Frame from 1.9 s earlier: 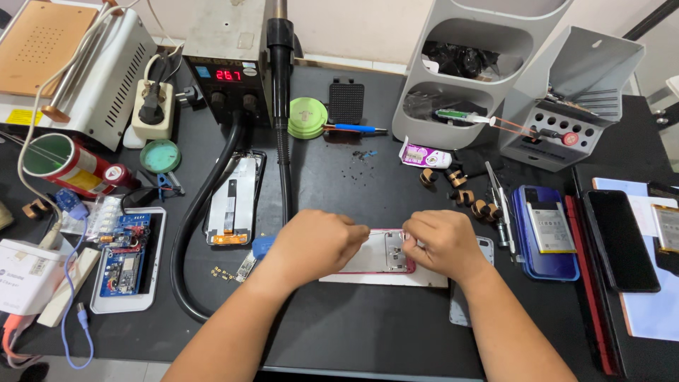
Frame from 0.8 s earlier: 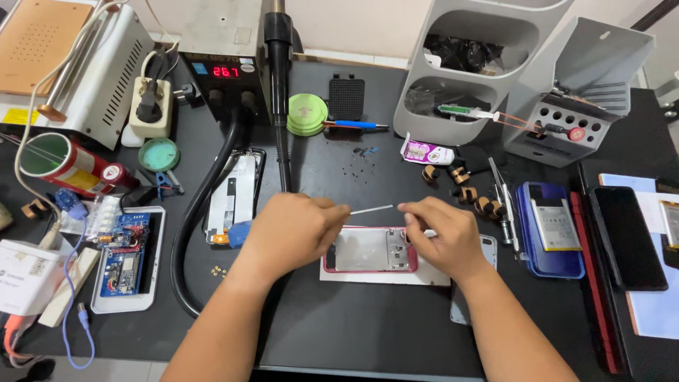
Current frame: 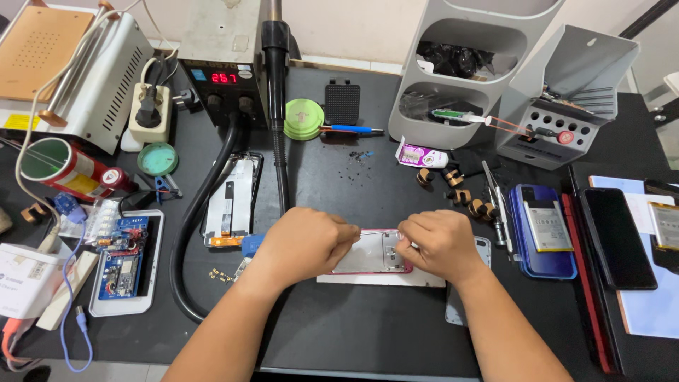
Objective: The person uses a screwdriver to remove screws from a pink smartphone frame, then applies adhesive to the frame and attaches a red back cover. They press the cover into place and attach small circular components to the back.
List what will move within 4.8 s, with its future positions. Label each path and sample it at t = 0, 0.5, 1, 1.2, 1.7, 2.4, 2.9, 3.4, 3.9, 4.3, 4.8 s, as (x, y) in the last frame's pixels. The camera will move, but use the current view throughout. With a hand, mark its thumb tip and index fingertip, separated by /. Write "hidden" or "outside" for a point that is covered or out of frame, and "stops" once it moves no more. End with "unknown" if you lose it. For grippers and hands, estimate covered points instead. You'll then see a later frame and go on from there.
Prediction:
blue electric screwdriver: (255, 244) (227, 230) (241, 231) (248, 230) (326, 212) (469, 218) (402, 222) (412, 221) (528, 255) (545, 302) (553, 304)
pink smartphone frame: (367, 251) (367, 251) (367, 251) (367, 251) (367, 251) (377, 254) (379, 259) (370, 229) (337, 212) (339, 211) (352, 219)
left hand: (349, 239)/(354, 235) (320, 211)/(321, 206) (333, 211)/(334, 203) (329, 205)/(330, 195) (316, 208)/(285, 147) (369, 292)/(372, 223) (369, 287)/(377, 237) (372, 257)/(358, 208) (358, 231)/(324, 191) (361, 231)/(328, 190) (372, 239)/(341, 197)
right hand: (404, 234)/(406, 233) (418, 224)/(410, 222) (432, 206)/(429, 210) (427, 207)/(434, 215) (428, 240)/(451, 203) (434, 220)/(446, 188) (390, 225)/(387, 188) (393, 226)/(383, 189) (492, 244)/(517, 205) (509, 293)/(539, 272) (459, 302)/(492, 276)

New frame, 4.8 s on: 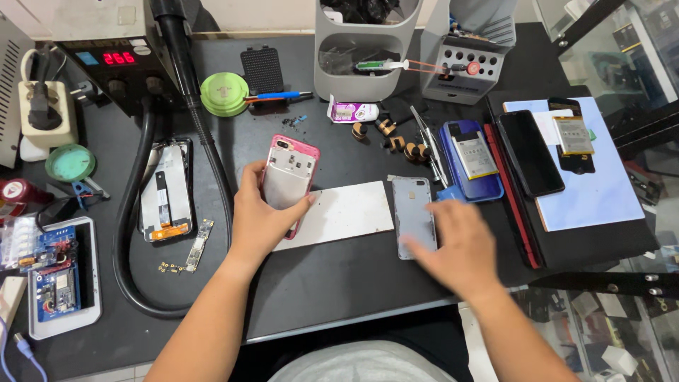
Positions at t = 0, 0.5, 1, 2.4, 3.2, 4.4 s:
pink smartphone frame: (287, 183) (292, 180) (273, 178) (298, 170) (306, 163) (329, 202)
red back cover with gray inner side: (414, 216) (425, 213) (355, 160) (326, 150) stops
left hand: (312, 198)/(273, 164) (315, 201)/(276, 165) (298, 187)/(270, 159) (274, 162)/(283, 145) (279, 162)/(296, 148) (303, 198)/(295, 171)
right hand: (405, 239)/(430, 208) (426, 247)/(428, 232) (392, 155)/(388, 143) (318, 171)/(302, 164) (323, 169)/(309, 158) (324, 186)/(298, 185)

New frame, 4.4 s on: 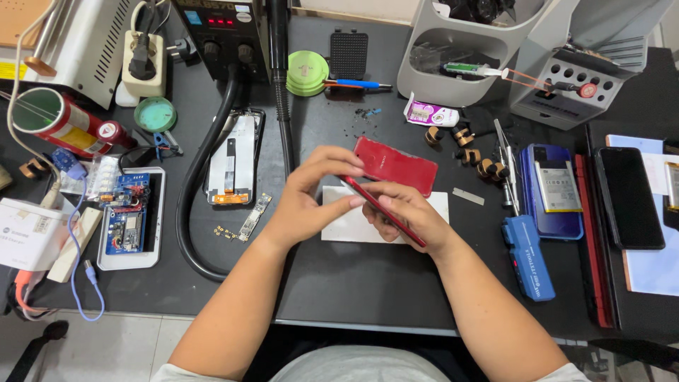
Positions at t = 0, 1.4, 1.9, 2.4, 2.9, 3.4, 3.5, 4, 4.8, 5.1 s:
left hand: (361, 203)/(359, 175) (310, 168)/(325, 139) (310, 170)/(324, 149) (324, 165)/(334, 150) (321, 157)/(329, 146) (325, 156)/(333, 145) (325, 156)/(333, 145) (325, 157)/(333, 146) (416, 126)/(397, 116) (433, 101)/(411, 100)
right hand: (382, 193)/(354, 186) (382, 240)/(371, 186) (380, 244)/(373, 191) (378, 206)/(384, 170) (434, 156)/(457, 138) (394, 194)/(403, 169) (393, 193)/(401, 167) (410, 168)/(417, 146) (501, 145)/(526, 124) (511, 147)/(528, 131)

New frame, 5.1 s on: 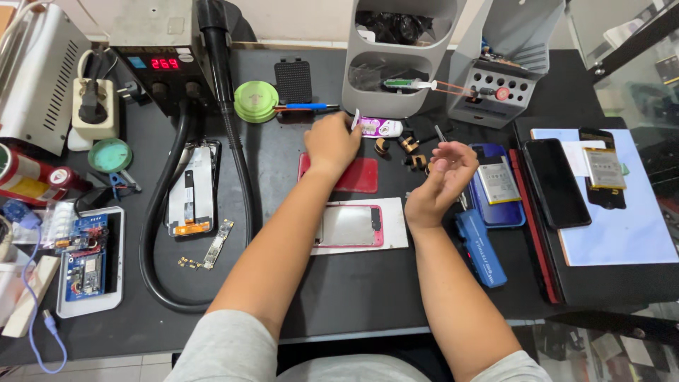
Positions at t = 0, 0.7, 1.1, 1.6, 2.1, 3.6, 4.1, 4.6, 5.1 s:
purple and white glue tube: (377, 127) (364, 168) (359, 168) (344, 192) (342, 187) (346, 193) (343, 194) (349, 195) (353, 193)
small black glue cap: (407, 132) (412, 158) (384, 135) (350, 165) (329, 154) (311, 176) hidden hidden hidden
left hand: (372, 114)/(354, 114) (340, 181)/(343, 179) (347, 191)/(347, 180) (343, 193)/(343, 179) (343, 196)/(350, 185) (319, 172)/(316, 183) (318, 172)/(318, 184) (325, 177)/(319, 197) (324, 177)/(321, 198)
right hand: (442, 147)/(455, 131) (356, 186)/(358, 167) (351, 182)/(348, 176) (344, 207)/(342, 191) (348, 199)/(359, 181) (343, 202)/(342, 205) (342, 201)/(340, 185) (345, 204)/(339, 187) (349, 196)/(347, 199)

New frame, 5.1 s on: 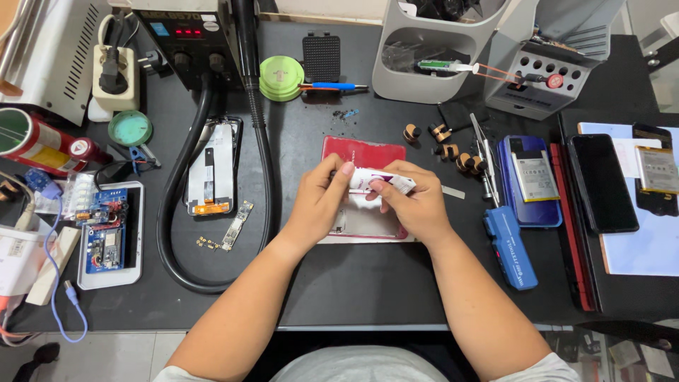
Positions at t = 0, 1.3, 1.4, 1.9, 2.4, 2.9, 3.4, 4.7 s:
purple and white glue tube: (379, 183) (356, 241) (356, 240) (355, 242) (361, 244) (365, 245) (373, 247) (394, 250)
left hand: (350, 165)/(345, 186) (331, 189)/(314, 175) (331, 189)/(316, 175) (331, 189)/(316, 175) stops
right hand: (373, 186)/(371, 188) (356, 249)/(350, 233) (356, 249)/(350, 233) (355, 250)/(349, 234) (358, 251)/(353, 235) (362, 252)/(357, 236) (371, 253)/(367, 237) (394, 256)/(389, 239)

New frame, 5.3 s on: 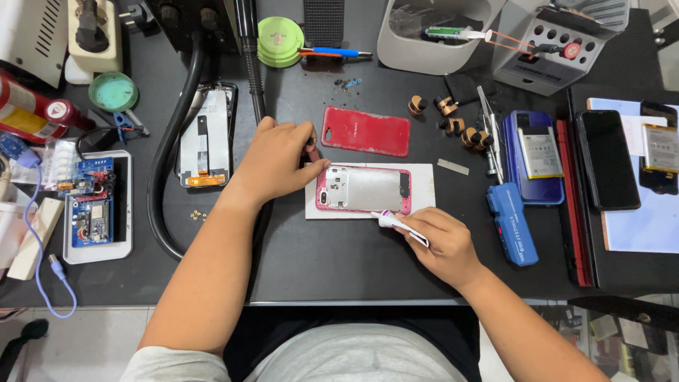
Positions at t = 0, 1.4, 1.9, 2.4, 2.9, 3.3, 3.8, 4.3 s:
purple and white glue tube: (401, 227) (424, 230) (433, 231) (467, 194) (370, 147) (356, 143) (359, 145) (370, 145)
small black glue cap: hidden (310, 142) (311, 142) (296, 128) (278, 112) stops
left hand: (326, 166)/(310, 150) (326, 167)/(309, 151) (327, 167)/(310, 150) (340, 207)/(327, 152) (306, 118)/(289, 114) (308, 107)/(282, 110) (309, 113)/(284, 117) (309, 113)/(283, 117)
right hand: (401, 231)/(398, 215) (421, 233)/(422, 220) (429, 232)/(429, 218) (459, 197)/(459, 194) (361, 148)/(360, 148) (343, 146)/(342, 147) (348, 147)/(346, 149) (360, 148)/(358, 149)

